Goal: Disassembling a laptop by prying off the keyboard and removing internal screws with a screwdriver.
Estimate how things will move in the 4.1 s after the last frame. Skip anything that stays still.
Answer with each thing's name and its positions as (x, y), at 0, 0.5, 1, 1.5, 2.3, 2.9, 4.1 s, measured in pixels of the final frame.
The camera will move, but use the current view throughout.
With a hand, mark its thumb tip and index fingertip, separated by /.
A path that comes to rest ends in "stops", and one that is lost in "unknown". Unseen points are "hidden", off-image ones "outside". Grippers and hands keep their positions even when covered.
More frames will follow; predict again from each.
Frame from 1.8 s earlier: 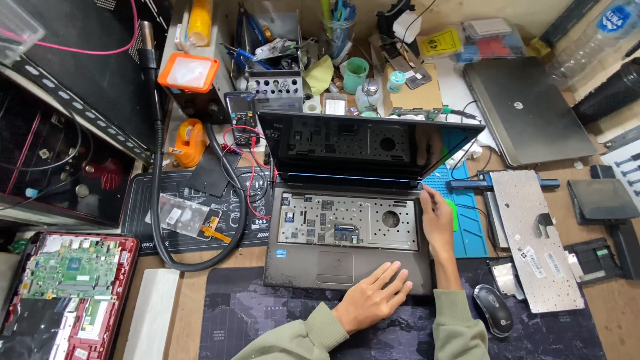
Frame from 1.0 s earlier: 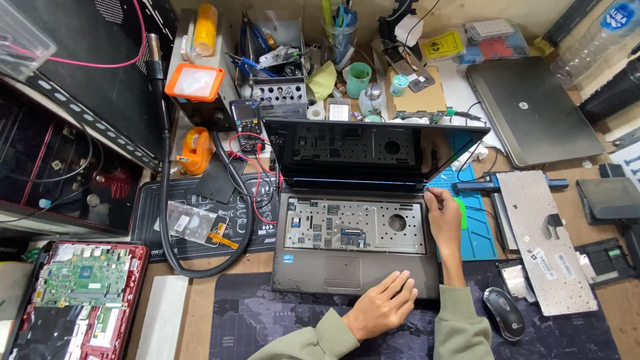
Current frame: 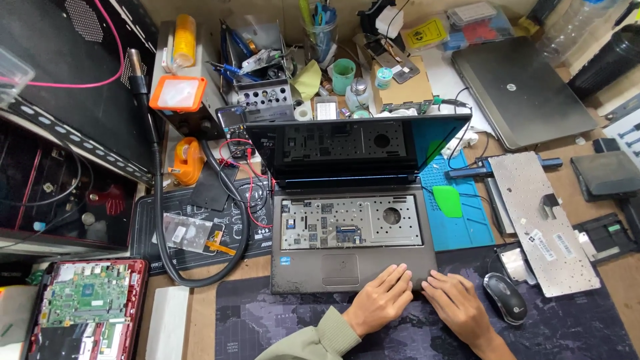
left hand: (411, 290)/(410, 288) (408, 291)/(410, 288) (367, 296)/(369, 289) (361, 296)/(367, 288) (329, 294)/(332, 288) (301, 293)/(303, 281) (303, 291)/(298, 275)
right hand: (424, 292)/(424, 286) (422, 293)/(423, 286) (376, 296)/(372, 289) (369, 294)/(372, 290) (332, 295)/(333, 292) (320, 290)/(316, 287) (314, 293)/(314, 280)

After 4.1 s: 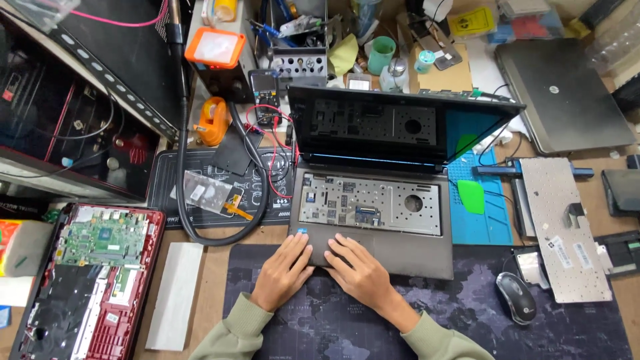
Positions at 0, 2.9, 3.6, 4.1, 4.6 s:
left hand: (313, 264)/(312, 247) (314, 257)/(312, 241) (329, 267)/(321, 243) (408, 256)/(412, 245) (451, 251)/(456, 242)

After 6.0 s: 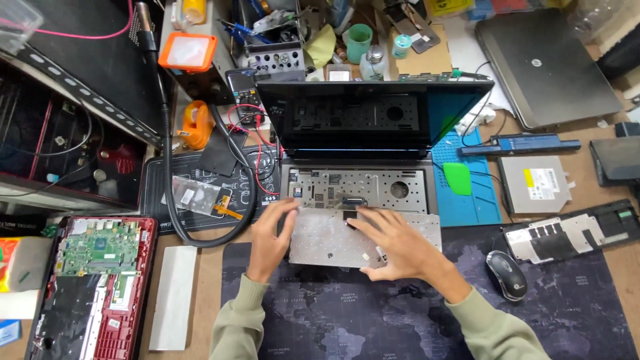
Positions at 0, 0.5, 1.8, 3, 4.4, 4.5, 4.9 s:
black laptop keyboard with silver backing: (364, 239) (359, 239) (358, 236) (359, 240) (349, 242) stops
left hand: (295, 212)/(302, 203) (358, 234)/(359, 217) (348, 203)/(352, 205) (349, 197)/(354, 190) (349, 213)/(345, 187) (350, 212)/(344, 189) (349, 211)/(347, 195)
right hand: (362, 273)/(348, 224) (370, 238)/(371, 209) (361, 204)/(354, 205) stops

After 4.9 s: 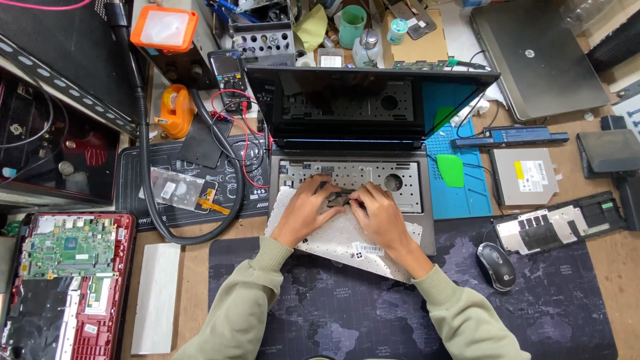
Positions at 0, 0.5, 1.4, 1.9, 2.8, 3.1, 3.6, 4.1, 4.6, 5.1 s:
black laptop keyboard with silver backing: (343, 236) (342, 233) (347, 236) (346, 236) (350, 236) (350, 235) (354, 231) stops
left hand: (344, 207)/(341, 190) (344, 206)/(342, 193) (346, 209)/(345, 202) (342, 214)/(344, 201) (344, 215)/(346, 203) (343, 215)/(345, 203) (342, 251)/(336, 204) (281, 226)/(283, 200) (310, 262)/(299, 204) (308, 253)/(292, 202)
right hand: (352, 200)/(352, 199) (350, 200)/(350, 198) (357, 210)/(352, 207) (352, 221)/(354, 206) (354, 217)/(351, 203) (355, 219)/(352, 206) (354, 221)/(352, 189) (426, 224)/(424, 197) (403, 245)/(401, 212) (436, 247)/(415, 213)

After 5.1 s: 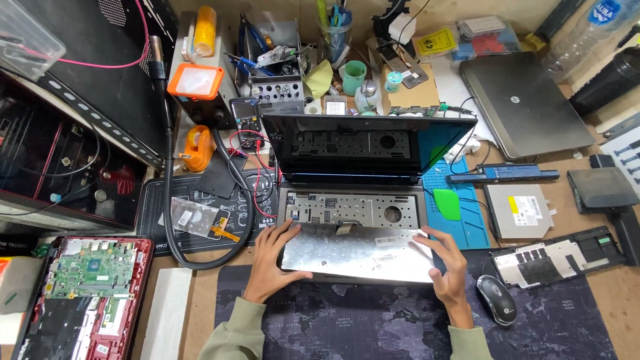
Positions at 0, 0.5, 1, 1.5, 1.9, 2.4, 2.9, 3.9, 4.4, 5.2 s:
black laptop keyboard with silver backing: (357, 253) (359, 244) (357, 216) (355, 216) stops
left hand: (313, 276)/(300, 228) (289, 240)/(296, 224) (291, 217)/(289, 217) (293, 220)/(284, 203) (295, 220)/(287, 202) (294, 220)/(288, 203) (295, 218)/(288, 201) (317, 204)/(307, 186) (314, 223)/(295, 203) (317, 215)/(300, 206)
right hand: (433, 271)/(415, 240) (416, 254)/(421, 230) (418, 225)/(424, 221) (418, 218)/(427, 203) (421, 216)/(426, 203) (416, 217)/(427, 196) (418, 203)/(424, 185) (393, 203)/(404, 188) (391, 205)/(402, 191) (389, 206)/(401, 193)

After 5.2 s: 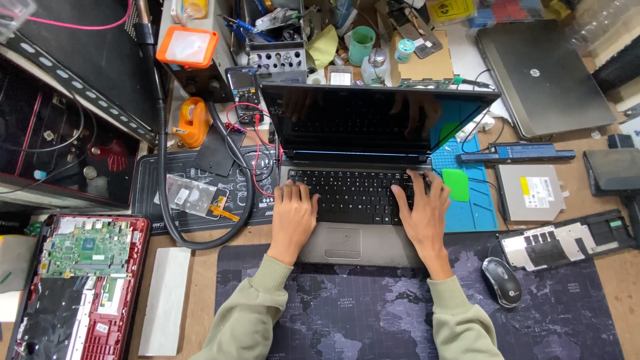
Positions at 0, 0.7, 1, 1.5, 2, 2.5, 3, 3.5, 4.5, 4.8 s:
left hand: (319, 197)/(301, 187) (372, 187)/(369, 170) (371, 186)/(370, 168) (371, 190)/(371, 173) (371, 199)/(370, 180) (363, 200)/(372, 178) (330, 199)/(330, 179) (328, 198)/(335, 177) (332, 199)/(331, 173) (337, 201)/(333, 174)
right hand: (395, 189)/(408, 174) (391, 190)/(410, 172) (390, 197)/(410, 179) (383, 198)/(405, 176) (373, 194)/(393, 177) (372, 195)/(381, 177) (365, 198)/(369, 182) (339, 198)/(346, 181) (334, 206)/(341, 183) (339, 211)/(341, 182)

